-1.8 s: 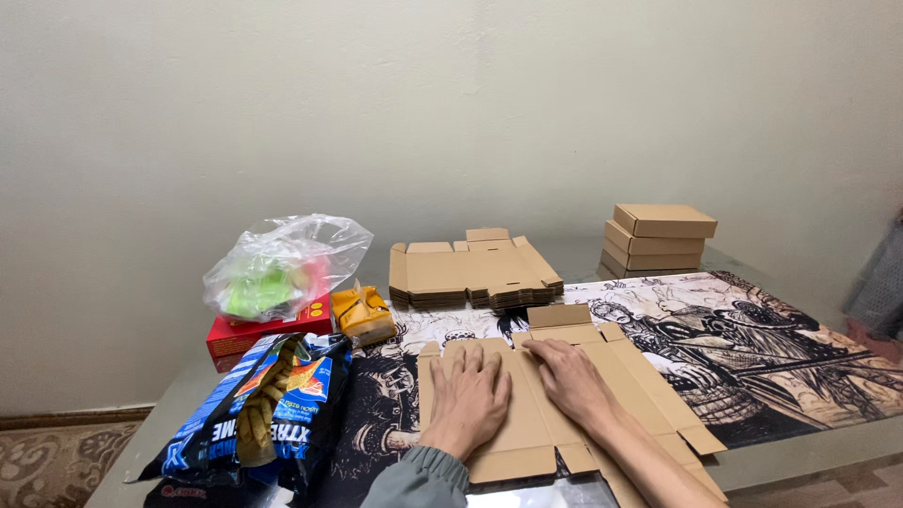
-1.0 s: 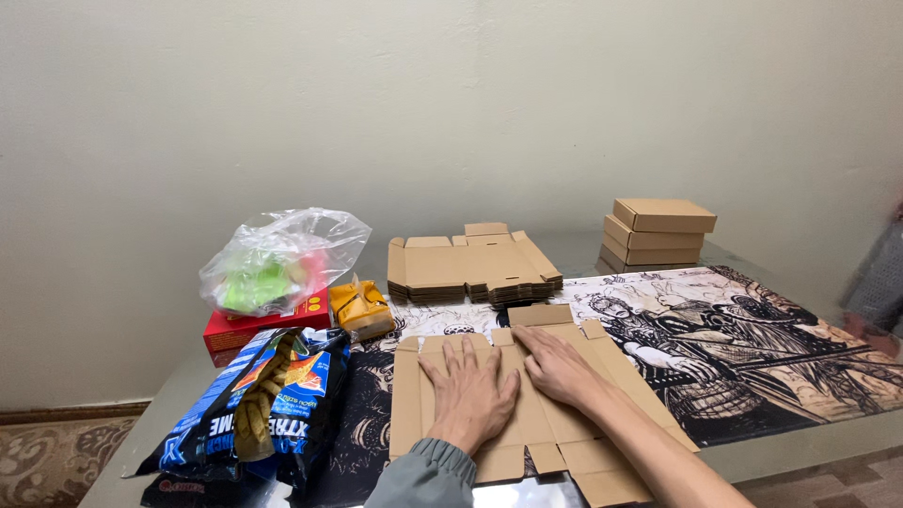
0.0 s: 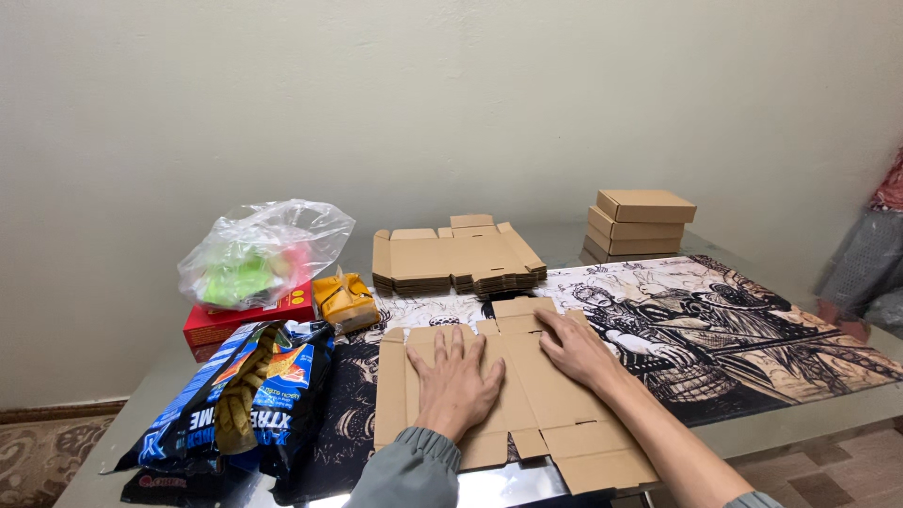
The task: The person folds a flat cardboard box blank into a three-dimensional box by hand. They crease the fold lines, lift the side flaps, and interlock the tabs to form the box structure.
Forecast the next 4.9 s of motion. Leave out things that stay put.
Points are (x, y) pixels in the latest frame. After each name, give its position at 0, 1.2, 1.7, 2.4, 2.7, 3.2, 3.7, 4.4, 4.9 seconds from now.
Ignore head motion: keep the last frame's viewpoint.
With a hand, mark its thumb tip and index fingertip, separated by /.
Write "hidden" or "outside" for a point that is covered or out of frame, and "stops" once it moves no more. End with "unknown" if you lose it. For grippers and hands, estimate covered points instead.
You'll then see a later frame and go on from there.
flat cardboard box blank: (508, 391) (508, 391) (511, 389) (512, 387) (512, 381) (510, 381) (509, 378) (514, 379) (526, 374)
left hand: (501, 359)/(480, 333) (502, 361)/(481, 335) (508, 366)/(493, 348) (530, 372)/(511, 360) (525, 364)/(511, 355) (520, 361)/(510, 354) (533, 369)/(516, 347) (613, 439)/(570, 374) (598, 434)/(567, 414)
right hand: (542, 334)/(534, 310) (548, 344)/(530, 323) (586, 337)/(568, 318) (579, 336)/(566, 321) (577, 339)/(563, 319) (592, 356)/(575, 335) (631, 403)/(609, 367) (606, 398)/(597, 355) (614, 397)/(606, 355)

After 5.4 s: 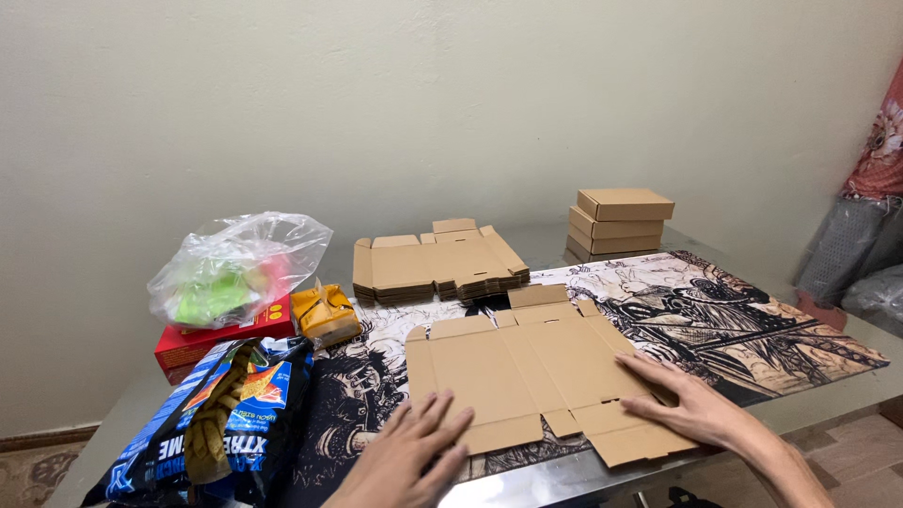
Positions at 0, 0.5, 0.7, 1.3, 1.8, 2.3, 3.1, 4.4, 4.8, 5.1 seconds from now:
flat cardboard box blank: (533, 370) (515, 369) (516, 369) (516, 371) (508, 390) (498, 383) (510, 382) stops
left hand: (468, 452)/(474, 407) (426, 455)/(438, 413) (426, 452)/(439, 413) (426, 450)/(438, 421) (440, 454)/(408, 469) (426, 439)/(397, 456) (435, 446)/(414, 447) (435, 448)/(417, 443) (433, 446)/(419, 434) (432, 445)/(420, 435)
right hand: (625, 404)/(615, 354) (601, 406)/(598, 361) (604, 404)/(597, 361) (605, 402)/(598, 362) (636, 371)/(635, 355) (607, 396)/(600, 358) (463, 337)/(464, 318) (469, 298)/(473, 286) (457, 314)/(459, 309) (479, 297)/(481, 287)

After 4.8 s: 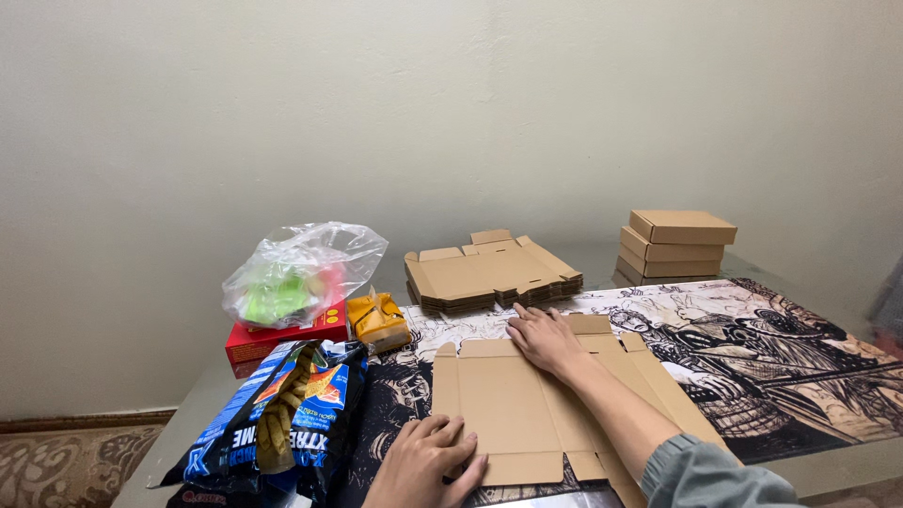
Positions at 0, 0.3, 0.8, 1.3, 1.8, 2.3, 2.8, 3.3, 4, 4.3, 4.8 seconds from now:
flat cardboard box blank: (559, 402) (560, 403) (549, 389) (535, 379) stops
left hand: (484, 460)/(470, 446) (483, 459)/(471, 448) (479, 452)/(459, 446) (464, 443)/(455, 416) stops
right hand: (506, 330)/(507, 324) (528, 314)/(530, 303) (573, 346)/(569, 331) (656, 408)/(644, 381) stops

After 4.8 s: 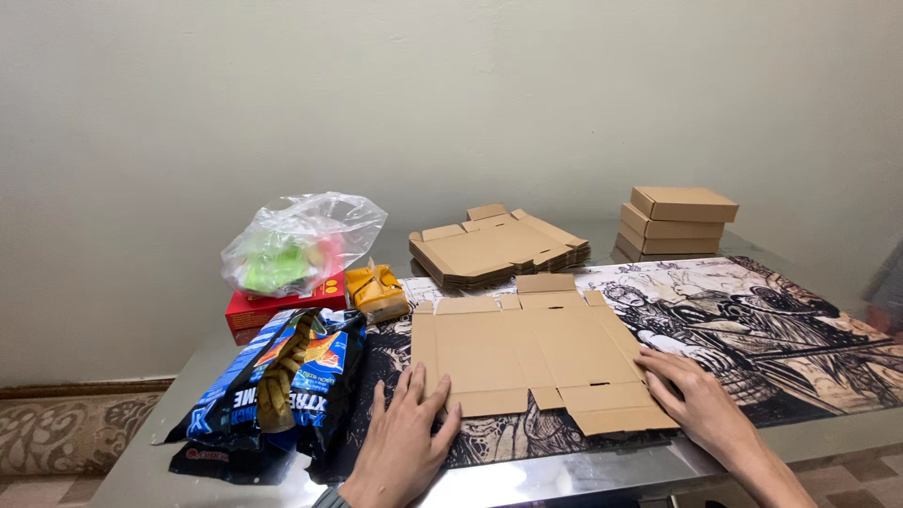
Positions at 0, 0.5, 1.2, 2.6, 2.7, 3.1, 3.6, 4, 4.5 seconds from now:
left hand: (457, 412)/(449, 380) (458, 412)/(449, 378) (459, 411)/(450, 377) (459, 412)/(446, 376) (459, 411)/(445, 375) (461, 410)/(452, 373) (468, 432)/(460, 352) (460, 414)/(463, 393) (450, 406)/(459, 411)
right hand: (647, 378)/(635, 360) (649, 380)/(635, 360) (660, 376)/(652, 358) (629, 401)/(625, 379) (628, 401)/(624, 377) (628, 402)/(622, 376) (649, 380)/(639, 368) (676, 364)/(663, 354) (687, 355)/(674, 352)

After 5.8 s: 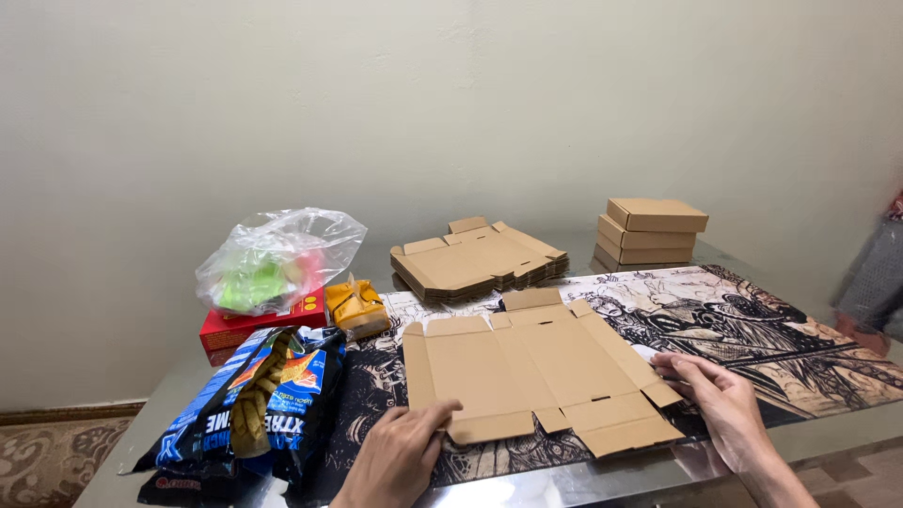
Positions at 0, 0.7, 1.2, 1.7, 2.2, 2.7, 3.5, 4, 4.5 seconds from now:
flat cardboard box blank: (525, 367) (551, 355) (594, 372) (543, 347) (529, 378) (511, 367) stops
left hand: (438, 432)/(457, 407) (426, 421)/(469, 397) (443, 454)/(484, 413) (407, 366)/(372, 297) (461, 452)/(451, 405) (447, 438)/(432, 391) (448, 439)/(441, 397) stops
right hand: (676, 357)/(661, 358) (643, 400)/(621, 356) (626, 386)/(610, 352) (695, 325)/(687, 319) (637, 374)/(629, 347) (634, 382)/(626, 381) (636, 370)/(618, 370) (632, 374)/(613, 372) (628, 381)/(605, 377)

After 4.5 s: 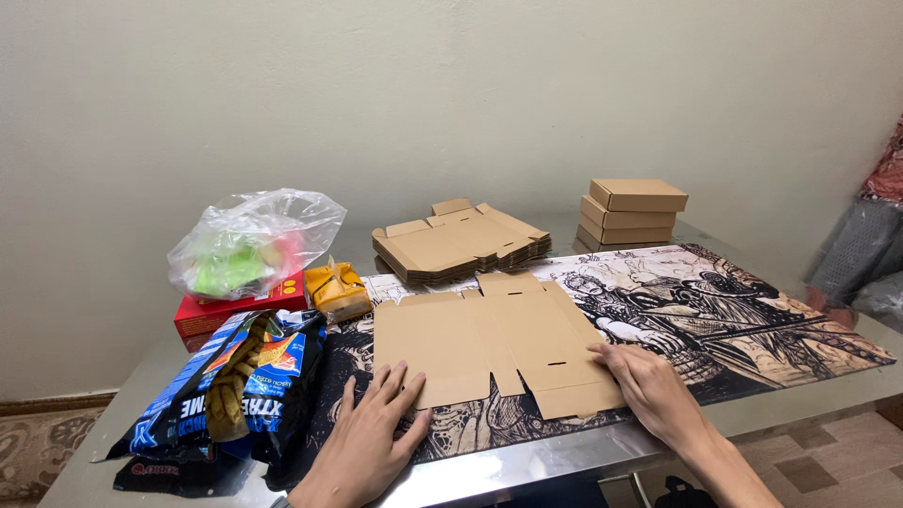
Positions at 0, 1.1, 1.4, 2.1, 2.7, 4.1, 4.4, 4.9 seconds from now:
flat cardboard box blank: (492, 339) (488, 339) (489, 339) (489, 338) (490, 337) (517, 337) (524, 335) (533, 334)
left hand: (430, 415)/(425, 376) (428, 414)/(420, 376) (528, 417)/(521, 386) (550, 406)/(536, 397) (552, 405)/(550, 396) (460, 435)/(469, 399) (462, 429)/(472, 404) (461, 429)/(464, 399)
right hand: (608, 356)/(586, 352) (604, 348)/(582, 360) (599, 353)/(579, 359) (587, 363)/(568, 357) (609, 353)/(593, 374) (593, 360)/(596, 386) (574, 372)/(557, 368) (562, 367)/(562, 375)

